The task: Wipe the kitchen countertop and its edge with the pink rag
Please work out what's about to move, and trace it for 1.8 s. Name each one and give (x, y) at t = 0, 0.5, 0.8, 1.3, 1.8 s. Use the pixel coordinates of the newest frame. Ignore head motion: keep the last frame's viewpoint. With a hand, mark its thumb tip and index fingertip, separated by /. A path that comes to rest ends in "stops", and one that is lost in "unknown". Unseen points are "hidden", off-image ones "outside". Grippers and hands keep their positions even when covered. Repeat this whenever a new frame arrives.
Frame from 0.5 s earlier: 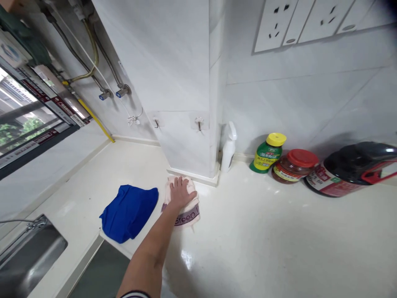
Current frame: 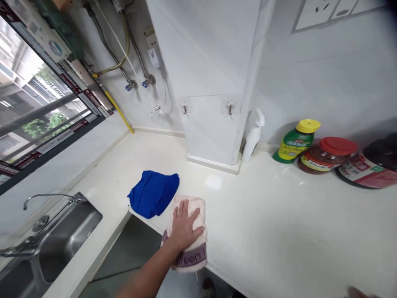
pink rag with purple stripe: (187, 233) (180, 233) (227, 256) (215, 253) (165, 219)
left hand: (201, 227)/(199, 209) (195, 254)/(192, 230) (242, 296)/(256, 275) (216, 265)/(225, 250) (163, 222)/(173, 217)

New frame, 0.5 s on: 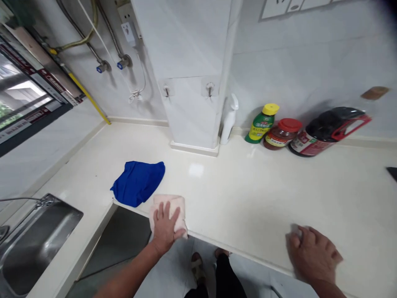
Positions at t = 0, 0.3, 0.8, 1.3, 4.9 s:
pink rag with purple stripe: (169, 216) (212, 227) (202, 226) (153, 206) (346, 170)
left hand: (184, 232)/(180, 211) (224, 255)/(234, 236) (202, 236)/(210, 222) (151, 209)/(161, 204) unknown
right hand: (295, 236)/(298, 228) (296, 234)/(299, 228) (296, 236)/(298, 229) (295, 234)/(297, 227) (334, 159)/(335, 153)

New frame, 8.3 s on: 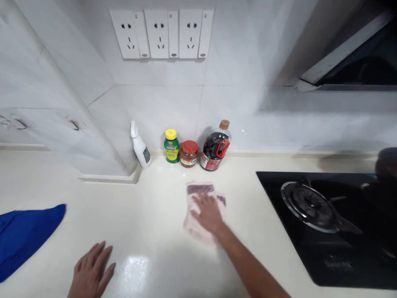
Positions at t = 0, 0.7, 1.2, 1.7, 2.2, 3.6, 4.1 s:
pink rag with purple stripe: (203, 212) (183, 257) (255, 227) (212, 270) (250, 255) (132, 232) (125, 210)
left hand: (111, 265)/(111, 248) (111, 264)/(111, 247) (111, 262)/(111, 247) (112, 262)/(112, 246) (112, 265)/(112, 248) (112, 271)/(111, 254) (114, 273)/(111, 255)
right hand: (193, 213)/(193, 199) (165, 276)/(167, 245) (241, 220)/(245, 209) (194, 281)/(197, 252) (235, 251)/(237, 233) (114, 240)/(115, 228) (110, 211)/(115, 196)

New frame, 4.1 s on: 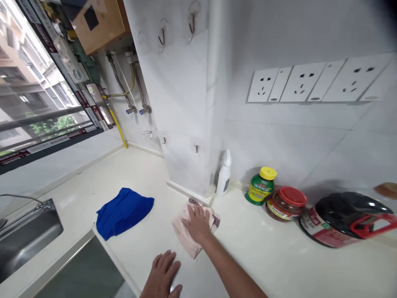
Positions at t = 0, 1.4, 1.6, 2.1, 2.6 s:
pink rag with purple stripe: (195, 226) (147, 253) (135, 264) outside outside
left hand: (178, 286)/(180, 264) outside/(141, 296) (110, 296)/(116, 286) (148, 251)/(152, 241) (150, 249)/(152, 240)
right hand: (184, 219)/(190, 207) (130, 258)/(142, 233) (116, 286)/(122, 257) outside outside/(168, 289)

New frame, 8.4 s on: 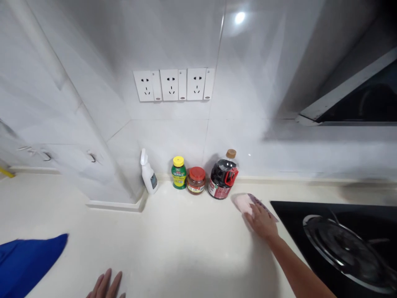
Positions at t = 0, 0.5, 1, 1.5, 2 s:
pink rag with purple stripe: (253, 209) (245, 195) (233, 215) (182, 209) (143, 236)
right hand: (248, 213)/(251, 205) (235, 196)/(239, 189) (224, 218)/(227, 208) (174, 214)/(178, 201) (127, 261)/(132, 232)

